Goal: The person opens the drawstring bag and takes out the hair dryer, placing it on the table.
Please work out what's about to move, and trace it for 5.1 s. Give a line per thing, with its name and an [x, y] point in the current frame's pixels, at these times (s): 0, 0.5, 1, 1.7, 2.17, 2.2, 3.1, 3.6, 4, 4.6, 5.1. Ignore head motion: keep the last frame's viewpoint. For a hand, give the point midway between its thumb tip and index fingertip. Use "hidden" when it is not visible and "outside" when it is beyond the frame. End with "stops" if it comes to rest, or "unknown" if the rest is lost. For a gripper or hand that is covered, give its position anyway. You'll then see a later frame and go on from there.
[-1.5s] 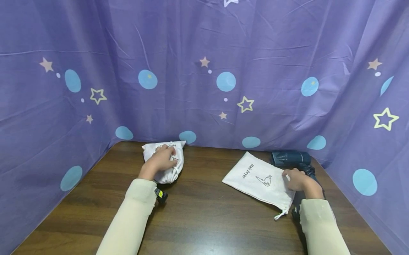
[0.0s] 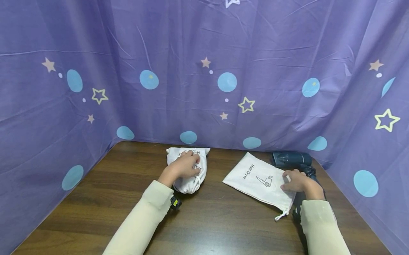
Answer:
white drawstring bag: [189, 169] [194, 170] [198, 173] [205, 177] stops
left hand: [194, 168] [199, 170] [203, 173] [211, 177] [214, 179] [215, 179] [214, 179] [213, 179] [213, 177] [211, 174] [209, 172]
right hand: [278, 182] [278, 182] [278, 182] [278, 183] [278, 182] [278, 182] [260, 170] [236, 178] [218, 189] [204, 204] [202, 203]

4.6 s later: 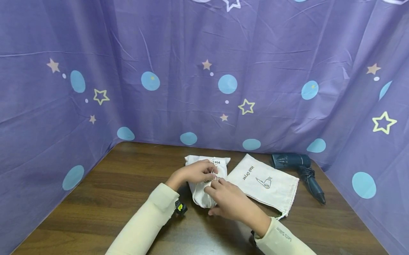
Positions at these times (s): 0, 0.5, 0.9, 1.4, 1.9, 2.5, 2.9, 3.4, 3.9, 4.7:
white drawstring bag: [206, 180] [206, 179] [206, 179] [207, 175] [208, 167] [207, 160] [208, 158] [210, 156] stops
left hand: [211, 175] [210, 172] [210, 172] [208, 165] [203, 154] [201, 149] [203, 148] [204, 147] stops
right hand: [204, 204] [202, 203] [203, 201] [203, 193] [204, 176] [205, 158] [206, 153] [206, 147] stops

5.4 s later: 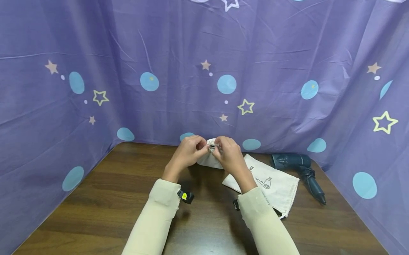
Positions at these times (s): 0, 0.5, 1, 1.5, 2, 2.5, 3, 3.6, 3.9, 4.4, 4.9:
left hand: [202, 148] [199, 146] [202, 145] [199, 145] [195, 145] [194, 143] [192, 144] [191, 142] [190, 143] [187, 144] [186, 147]
right hand: [211, 146] [215, 144] [212, 143] [214, 143] [217, 143] [216, 142] [216, 144] [220, 144] [221, 144] [226, 147] [229, 148]

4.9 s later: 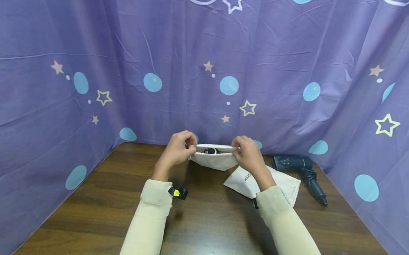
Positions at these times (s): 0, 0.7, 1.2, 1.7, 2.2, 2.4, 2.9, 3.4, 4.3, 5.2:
white drawstring bag: [214, 159] [215, 159] [216, 161] [216, 163] [215, 165] [215, 166] stops
white hair dryer with black cord: [211, 151] [211, 153] [214, 160] [215, 167] [214, 178] [214, 183] [213, 185] [213, 185] [213, 185] [210, 180]
left hand: [189, 147] [188, 149] [192, 151] [195, 158] [197, 168] [198, 173] [197, 176] [199, 174] [199, 172] [195, 173]
right hand: [231, 149] [235, 150] [235, 152] [235, 157] [235, 165] [234, 168] [234, 174] [230, 178] [211, 182] [204, 177]

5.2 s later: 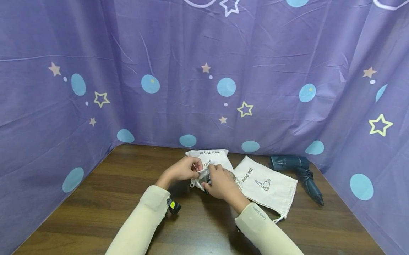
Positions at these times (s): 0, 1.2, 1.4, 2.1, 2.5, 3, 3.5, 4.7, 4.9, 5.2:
white drawstring bag: [210, 169] [207, 168] [205, 168] [204, 170] [202, 170] [197, 174] [199, 175] [196, 175] [197, 174] [198, 172]
white hair dryer with black cord: [208, 181] hidden hidden [217, 176] [219, 174] stops
left hand: [193, 174] [180, 163] [178, 163] [172, 165] [169, 165] [162, 164] [169, 171] [164, 171] [167, 173] [167, 170]
right hand: [202, 178] [206, 181] [208, 180] [211, 175] [214, 172] [215, 174] [214, 174] [217, 173] stops

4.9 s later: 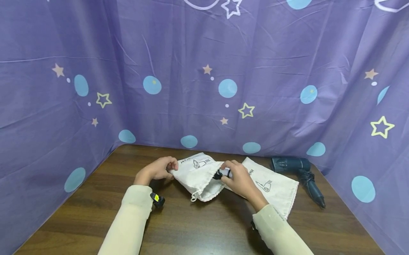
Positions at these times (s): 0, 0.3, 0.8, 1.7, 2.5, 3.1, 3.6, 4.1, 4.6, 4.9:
white drawstring bag: [198, 175] [199, 173] [198, 172] [199, 171] [195, 171] [194, 174] [193, 177] [192, 179] [190, 179] [188, 180]
white hair dryer with black cord: [221, 174] [221, 174] [221, 176] [220, 176] [216, 178] [215, 180] [213, 182] [213, 184] [210, 182] [209, 181]
left hand: [169, 174] [168, 171] [166, 167] [170, 171] [166, 170] [187, 161] [198, 160] [194, 160] [186, 158] [181, 157]
right hand: [218, 173] [219, 173] [221, 175] [221, 175] [223, 177] [222, 179] [220, 181] stops

